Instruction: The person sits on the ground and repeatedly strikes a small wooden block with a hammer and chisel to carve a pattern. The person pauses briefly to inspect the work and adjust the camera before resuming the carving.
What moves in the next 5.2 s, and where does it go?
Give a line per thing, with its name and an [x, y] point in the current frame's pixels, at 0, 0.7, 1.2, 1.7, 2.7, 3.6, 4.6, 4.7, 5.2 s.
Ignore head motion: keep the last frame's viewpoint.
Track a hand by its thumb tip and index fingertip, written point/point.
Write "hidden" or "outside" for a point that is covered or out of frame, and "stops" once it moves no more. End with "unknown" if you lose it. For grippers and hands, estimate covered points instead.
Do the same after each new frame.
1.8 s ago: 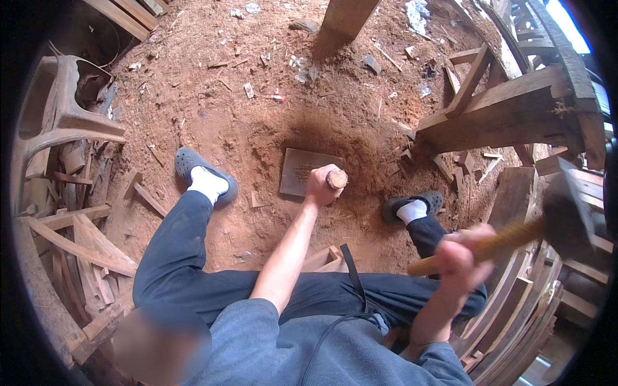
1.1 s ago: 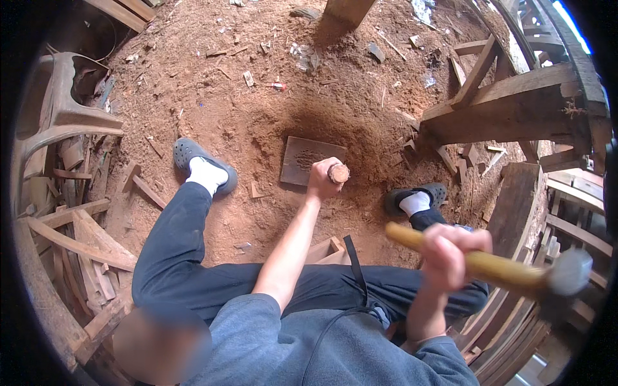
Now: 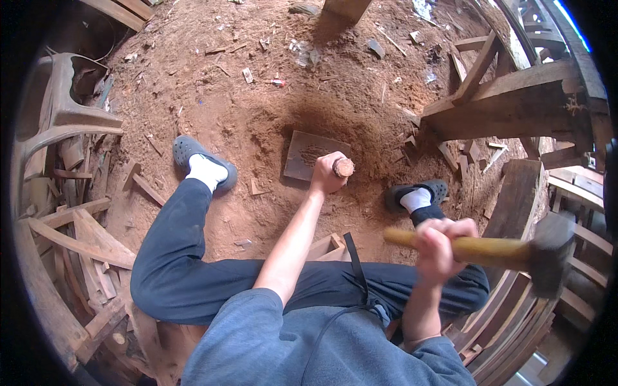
sledge hammer with yellow handle: [510, 254] [371, 182] [380, 181] [384, 181] [365, 183] [388, 177] [383, 185] [383, 185] [397, 185]
chisel with wooden handle: [341, 169] [326, 167] [333, 170] [336, 177] [344, 185] [337, 166] [336, 176] [336, 176] [358, 177]
left hand: [348, 167]/[346, 163] [338, 169]/[332, 162] [351, 188]/[343, 166] [348, 176]/[341, 172] [359, 180]/[355, 165] [345, 169]/[341, 160] [345, 177]/[340, 169] [345, 177]/[340, 169] [379, 179]/[375, 174]
right hand: [427, 228]/[440, 235] [367, 220]/[370, 216] [373, 220]/[373, 212] [374, 221]/[377, 219] [367, 218]/[369, 218] [373, 223]/[376, 221] [371, 228]/[375, 227] [371, 229]/[375, 228] [385, 220]/[389, 219]

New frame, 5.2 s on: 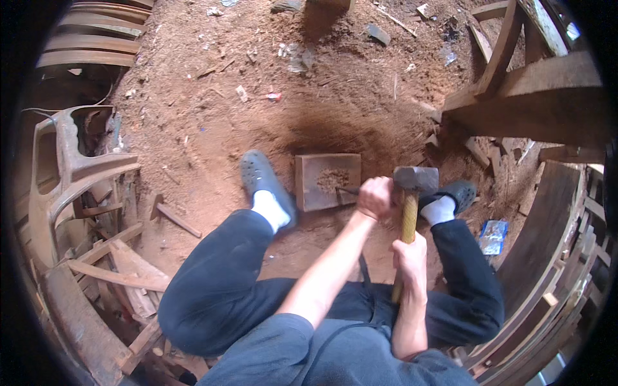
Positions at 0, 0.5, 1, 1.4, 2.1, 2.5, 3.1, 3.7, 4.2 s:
sledge hammer with yellow handle: [410, 205] [434, 208] [411, 208] [423, 201] [418, 210] [416, 212] [419, 217] [408, 213] [408, 213]
chisel with wooden handle: [369, 195] [351, 199] [347, 199] [360, 206] [368, 198] [361, 197] [355, 185] [295, 178] [283, 170]
left hand: [394, 194]/[387, 190] [361, 196]/[354, 192] [356, 196]/[349, 191] [368, 199]/[360, 197] [372, 197]/[369, 191] [364, 202]/[363, 189] [364, 183]/[356, 177] [314, 171]/[300, 173] [306, 164]/[292, 165]
right hand: [396, 245]/[400, 244] [408, 248]/[414, 248] [392, 251]/[398, 250] [403, 245]/[408, 245] [399, 252]/[404, 252] [396, 254]/[400, 255] [399, 255]/[402, 258] [393, 253]/[396, 254] [391, 254]/[396, 254]

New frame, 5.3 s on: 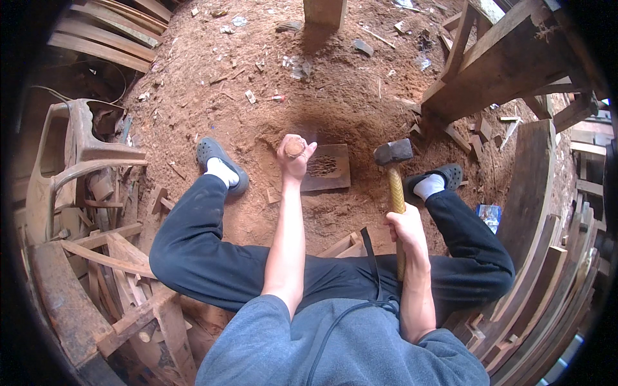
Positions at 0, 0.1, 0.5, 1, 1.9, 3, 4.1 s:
sledge hammer with yellow handle: [395, 176] [395, 175] [375, 170] [333, 181] [332, 171] [335, 176] [501, 217]
chisel with wooden handle: [294, 149] [295, 148] [310, 151] [311, 163] [310, 158] [311, 162] [325, 156]
left hand: [314, 144]/[303, 144] [315, 144]/[304, 145] [329, 150]/[316, 145] [335, 159]/[323, 152] [323, 153]/[321, 151] [336, 163]/[322, 156] [335, 155]/[326, 152]
right hand: [388, 217]/[392, 216] [388, 217]/[392, 216] [376, 216]/[379, 211] [352, 213]/[353, 206] [330, 208]/[340, 202] [348, 209]/[355, 200] [397, 189]/[401, 192]

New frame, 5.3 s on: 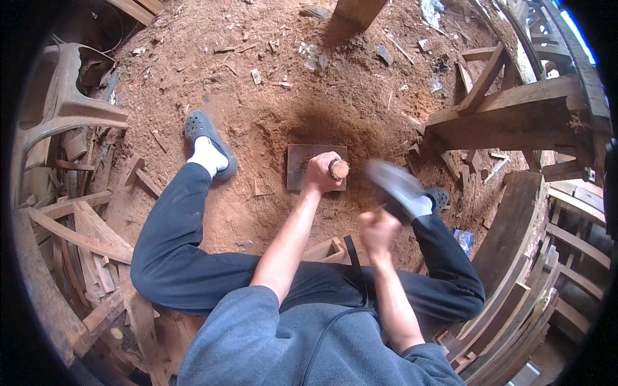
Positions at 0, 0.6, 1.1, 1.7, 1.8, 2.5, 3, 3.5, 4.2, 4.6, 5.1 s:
sledge hammer with yellow handle: [390, 198] [360, 192] [434, 191] [417, 187] [417, 188] [407, 178] [412, 191] [409, 193] [409, 193] [404, 191] [366, 196]
chisel with wooden handle: [337, 170] [331, 171] [330, 171] [345, 184] [345, 185] [347, 184] [316, 167] [331, 179] [318, 167] [325, 170] [334, 175]
left hand: [341, 166]/[336, 162] [340, 169]/[336, 164] [337, 172]/[334, 166] [353, 180]/[345, 176] [352, 181]/[345, 178] [360, 187]/[355, 182] [333, 172]/[324, 164] [339, 183]/[336, 173] [341, 177]/[332, 169] [345, 182]/[337, 173] [352, 181]/[345, 172]
right hand: [372, 215]/[374, 217] [366, 214]/[366, 211] [402, 221]/[406, 223] [395, 219]/[397, 222] [395, 219]/[398, 221] [388, 212]/[391, 213] [389, 223]/[391, 226] [387, 225]/[390, 228] [386, 225]/[389, 228] [384, 225]/[386, 228] [379, 231]/[380, 226]

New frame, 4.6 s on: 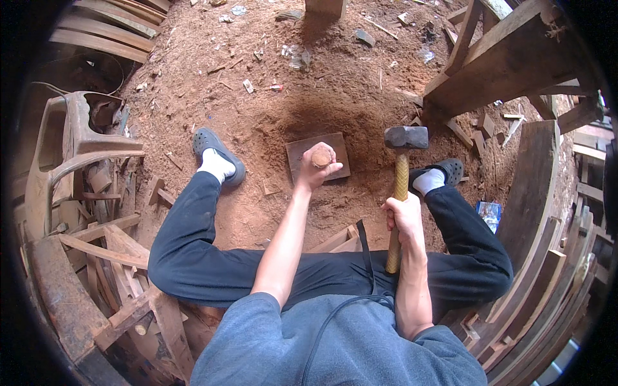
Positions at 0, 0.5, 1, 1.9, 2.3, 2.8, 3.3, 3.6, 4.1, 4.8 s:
sledge hammer with yellow handle: [402, 164] [363, 176] [356, 172] [350, 157] [355, 156] [347, 158] [346, 168] [345, 174] [405, 159] [421, 158]
chisel with wooden handle: [321, 157] [331, 161] [331, 158] [328, 148] [333, 146] [325, 147] [324, 152] [323, 158] [335, 157] [343, 160]
left hand: [343, 166]/[333, 159] [349, 164]/[341, 156] [357, 161]/[347, 152] [343, 155]/[347, 140] [342, 150]/[348, 133] [348, 152]/[344, 141] [344, 161]/[343, 152] [346, 164]/[342, 158] [349, 160]/[341, 155] [353, 162]/[347, 157]
right hand: [387, 202]/[389, 205] [381, 210]/[382, 204] [371, 207]/[373, 200] [352, 199]/[360, 193] [355, 198]/[363, 191] [356, 201]/[360, 194] [357, 205]/[364, 199] [351, 207]/[358, 198] [386, 201]/[390, 195] [400, 199]/[404, 196]

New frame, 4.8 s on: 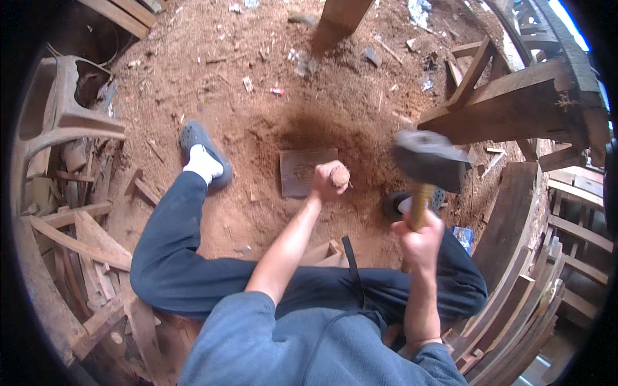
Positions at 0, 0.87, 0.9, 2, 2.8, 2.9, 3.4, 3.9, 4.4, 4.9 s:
sledge hammer with yellow handle: [423, 189] [408, 213] [365, 199] [357, 188] [364, 190] [366, 191] [362, 192] [360, 188] stops
right hand: [398, 224]/[403, 222] [397, 226]/[404, 228] [380, 226]/[383, 223] [360, 225]/[362, 218] [377, 230]/[376, 224] [379, 230]/[376, 224] [376, 229]/[374, 225] [373, 227]/[371, 222] stops

